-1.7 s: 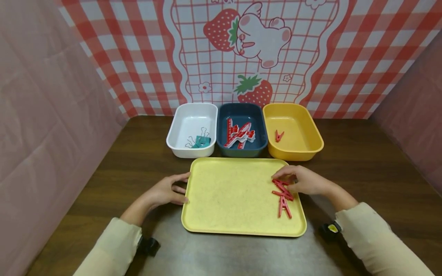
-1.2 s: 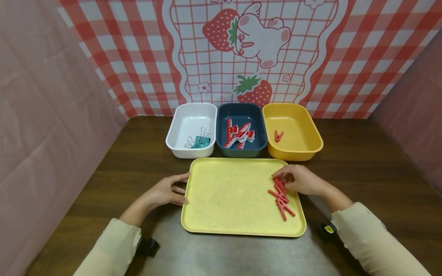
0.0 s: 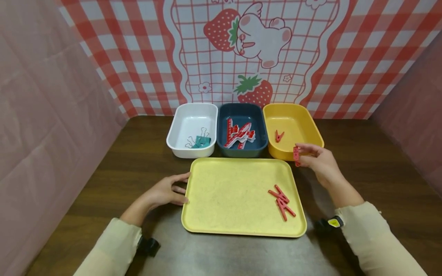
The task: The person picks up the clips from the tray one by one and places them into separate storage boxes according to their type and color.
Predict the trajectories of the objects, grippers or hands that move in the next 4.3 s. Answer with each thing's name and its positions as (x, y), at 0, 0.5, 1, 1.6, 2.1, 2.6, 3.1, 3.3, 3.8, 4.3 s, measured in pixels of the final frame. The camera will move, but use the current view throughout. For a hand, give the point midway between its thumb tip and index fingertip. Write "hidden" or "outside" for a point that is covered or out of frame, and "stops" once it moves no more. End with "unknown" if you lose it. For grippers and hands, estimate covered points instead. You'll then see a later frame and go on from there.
red plastic clothespin: (297, 156) (302, 140) (301, 135) (301, 130) (291, 139) stops
right hand: (297, 150) (305, 136) (305, 131) (306, 125) (307, 119) (306, 119) (306, 121) (304, 122) (302, 126) (299, 138)

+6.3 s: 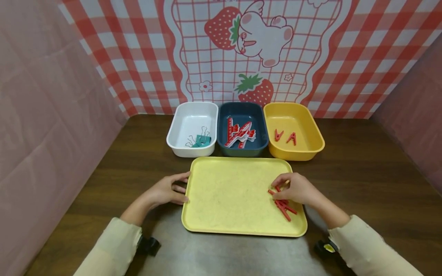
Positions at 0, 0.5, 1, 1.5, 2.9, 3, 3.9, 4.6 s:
red plastic clothespin: (278, 194) (278, 194) (279, 187) (288, 173) (296, 138) (296, 136) (296, 132) (283, 139)
right hand: (276, 192) (276, 191) (278, 181) (288, 166) (300, 132) (300, 131) (299, 125) (300, 122)

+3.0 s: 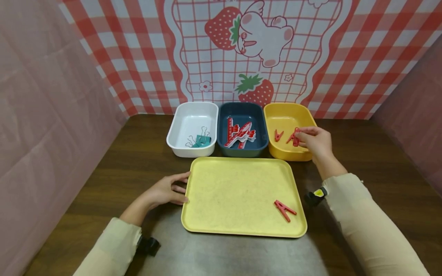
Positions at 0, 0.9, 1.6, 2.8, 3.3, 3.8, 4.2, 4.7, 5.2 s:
red plastic clothespin: (296, 136) (296, 132) (283, 139) stops
right hand: (300, 131) (299, 125) (300, 123) (302, 131) (302, 140) (301, 149) (299, 161) (297, 173) (286, 189)

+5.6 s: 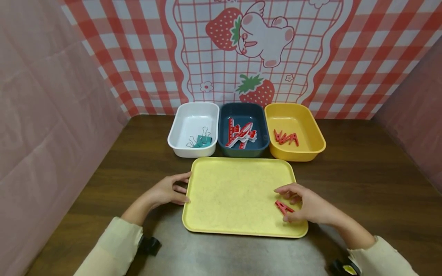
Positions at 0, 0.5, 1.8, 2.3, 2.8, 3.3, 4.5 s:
red plastic clothespin: (285, 209) (286, 210) (290, 181) (294, 171) (303, 151) (301, 142) (297, 136)
right hand: (282, 204) (284, 215) (288, 180) (293, 168) (302, 149) (300, 138) (302, 128)

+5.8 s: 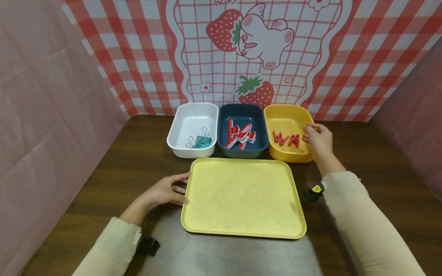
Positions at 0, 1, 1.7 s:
right hand: (309, 125) (312, 135) unknown

